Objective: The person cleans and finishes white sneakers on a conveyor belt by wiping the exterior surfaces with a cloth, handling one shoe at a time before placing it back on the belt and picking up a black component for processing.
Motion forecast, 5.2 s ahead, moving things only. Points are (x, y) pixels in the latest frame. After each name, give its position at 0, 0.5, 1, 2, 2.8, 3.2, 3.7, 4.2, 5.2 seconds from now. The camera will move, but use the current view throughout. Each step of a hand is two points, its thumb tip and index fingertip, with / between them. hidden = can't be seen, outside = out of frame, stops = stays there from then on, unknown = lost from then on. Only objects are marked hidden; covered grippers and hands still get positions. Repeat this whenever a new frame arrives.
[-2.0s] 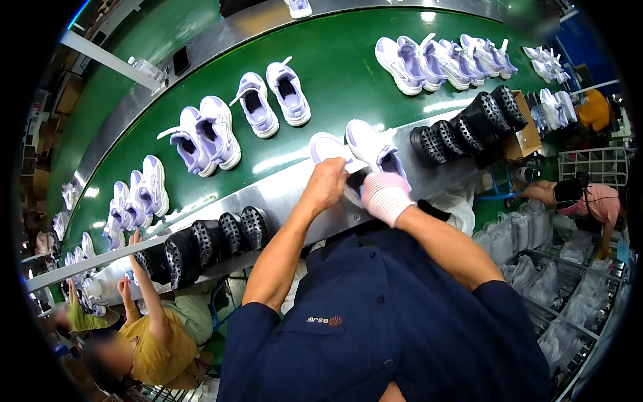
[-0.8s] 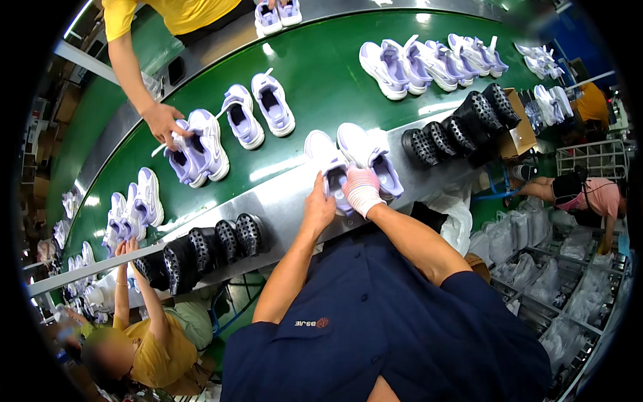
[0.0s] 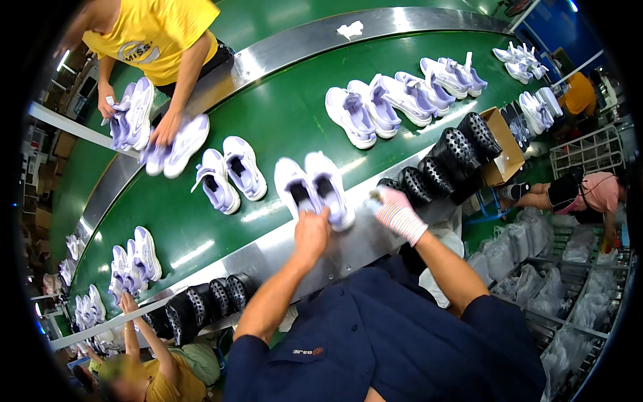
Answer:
white and lavender sneaker: (296, 191) (268, 146) stops
white and lavender sneaker: (329, 189) (297, 138) stops
white and lavender sneaker: (350, 118) (345, 115) (325, 232) (299, 244) (299, 244) (299, 244) (316, 227) (314, 234) (318, 215)
white and lavender sneaker: (375, 109) (369, 104) (353, 219) (335, 220) (341, 206) (346, 208) (348, 211) (338, 215) (355, 211)
black perforated shoe insert: hidden hidden hidden (389, 240) (359, 220) (359, 218) hidden hidden hidden
left hand: (323, 225)/(324, 216) (299, 202)/(293, 186) (324, 232)/(301, 203) (371, 247)/(356, 214) (352, 218)/(350, 205) (354, 227)/(338, 204) (324, 249)/(310, 236) (217, 316)/(202, 318) (336, 240)/(331, 236)
right hand: (363, 203)/(369, 195) (367, 136)/(364, 129) (355, 257)/(361, 250) (415, 253)/(419, 234) (362, 232)/(368, 222) (363, 219)/(371, 217) (360, 224)/(371, 218) (339, 265)/(348, 255) (348, 281)/(366, 262)

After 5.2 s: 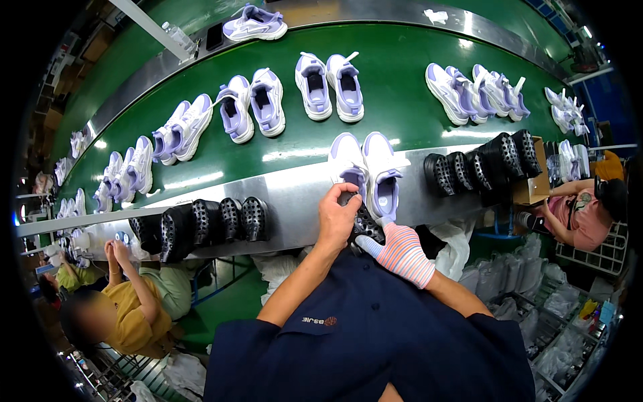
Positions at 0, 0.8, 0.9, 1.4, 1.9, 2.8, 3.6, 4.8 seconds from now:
white and lavender sneaker: (348, 166) (343, 168) (342, 170) (351, 174) (347, 175) (359, 89) stops
white and lavender sneaker: (381, 176) (381, 176) (381, 176) (381, 176) (385, 175) (388, 91) stops
white and lavender sneaker: (446, 93) (446, 93) (446, 93) (446, 93) (446, 93) (442, 96) (359, 177) (376, 154)
white and lavender sneaker: (466, 94) (466, 94) (466, 94) (466, 94) (466, 94) (462, 93) (390, 165) (414, 172)
black perforated shoe insert: (365, 223) (359, 182) (358, 185) (356, 183) hidden hidden hidden hidden
left hand: (359, 196)/(355, 190) (354, 179)/(348, 173) (350, 183)/(341, 170) (352, 198)/(334, 172) (377, 234)/(377, 206) (372, 178)/(366, 168) (355, 185)/(342, 165) (404, 171)/(400, 150)
right hand: (359, 242)/(382, 229) (359, 194)/(363, 190) (365, 198)/(369, 192) (361, 195)/(372, 194) (388, 201)/(394, 200) (455, 106)/(460, 106) (385, 200)/(389, 195) (485, 188)/(500, 182)

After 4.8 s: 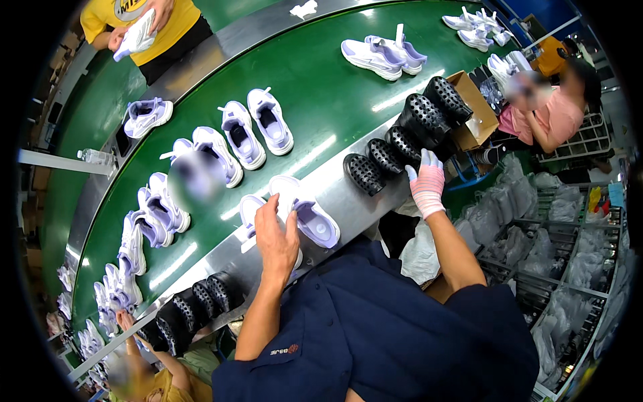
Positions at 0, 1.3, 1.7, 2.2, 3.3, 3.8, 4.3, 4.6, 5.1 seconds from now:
white and lavender sneaker: (255, 218) (261, 233) (261, 233) (279, 214) (277, 215) (285, 198) (288, 201) (284, 205) (293, 202)
white and lavender sneaker: (304, 210) (309, 188) (319, 192) (320, 195) (330, 186) stops
black perforated shoe insert: hidden hidden hidden hidden (292, 264) (312, 241) (317, 211) (314, 211) (309, 211)
left hand: (293, 215)/(278, 198) (319, 201)/(317, 189) (328, 210)/(303, 191) (297, 237)/(282, 224) (289, 259)/(276, 246) (298, 215)/(295, 212) (301, 201)/(298, 197) (298, 207)/(295, 206) (308, 223)/(282, 203)
right hand: (410, 167)/(424, 151) (331, 213)/(336, 204) (338, 202)/(342, 199) (331, 206)/(339, 200) (303, 272)/(293, 267) (319, 255)/(335, 243) (327, 218)/(332, 214) (314, 218)/(313, 213) (319, 209)/(321, 202)

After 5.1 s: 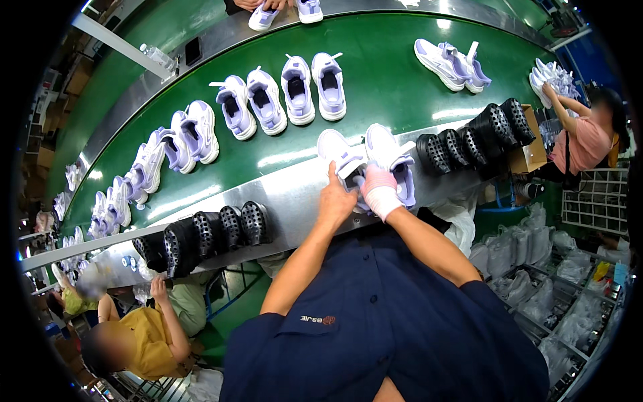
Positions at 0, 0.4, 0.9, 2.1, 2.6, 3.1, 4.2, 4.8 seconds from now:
white and lavender sneaker: (342, 164) (345, 165) (348, 162) (381, 63) stops
white and lavender sneaker: (390, 161) (390, 161) (374, 164) (409, 68) stops
white and lavender sneaker: (439, 64) (439, 64) (439, 64) (415, 59) (374, 125) (357, 172) stops
white and lavender sneaker: (467, 67) (467, 67) (467, 67) (441, 69) (402, 123) (381, 156) (379, 154) (395, 150)
black perforated shoe insert: hidden hidden hidden hidden hidden hidden (398, 173) (402, 160)
left hand: (349, 190)/(328, 163) (345, 199)/(329, 170) (376, 222)/(376, 195) (339, 223)/(332, 214) (383, 137)/(357, 106) (310, 181)/(305, 169) (385, 153)/(377, 149) (403, 167)/(389, 132)
right hand: (363, 181)/(366, 175) (372, 181)/(378, 176) (385, 188)/(392, 182) (431, 61)/(432, 62) (407, 141)/(408, 138) (476, 162)/(492, 155) (411, 181)/(420, 180) (406, 169)/(416, 167)

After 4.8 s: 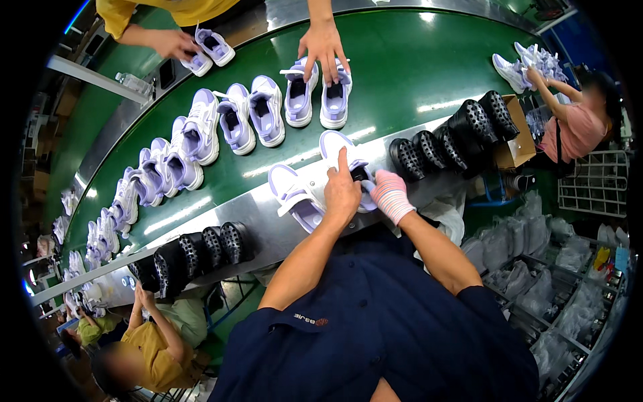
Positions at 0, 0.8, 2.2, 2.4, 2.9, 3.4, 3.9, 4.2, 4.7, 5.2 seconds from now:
white and lavender sneaker: (296, 199) (321, 178) (317, 170) (318, 169) (314, 172) (322, 181) (320, 178) (320, 173) (322, 173) (313, 155)
white and lavender sneaker: (348, 167) (356, 171) (353, 172) (353, 172) (353, 172) (354, 172) (352, 168) (348, 157) stops
black perforated shoe insert: hidden hidden (334, 224) (344, 208) (337, 187) (328, 186) (328, 186) hidden hidden hidden
left hand: (358, 185)/(339, 149) (325, 203)/(311, 189) (319, 194)/(321, 192) (319, 189)/(307, 182) (325, 180)/(321, 176) (324, 198)/(305, 182) (328, 214)/(320, 199) (350, 223)/(351, 209) (352, 225)/(353, 203) (340, 194)/(329, 184)
right hand: (364, 184)/(377, 180) (364, 190)/(380, 188) (335, 241)/(361, 229) (352, 223)/(374, 218) (336, 201)/(339, 199) (370, 192)/(377, 176) (373, 187)/(379, 179) (345, 192)/(348, 188) (339, 185)/(345, 183) (384, 207)/(383, 205)

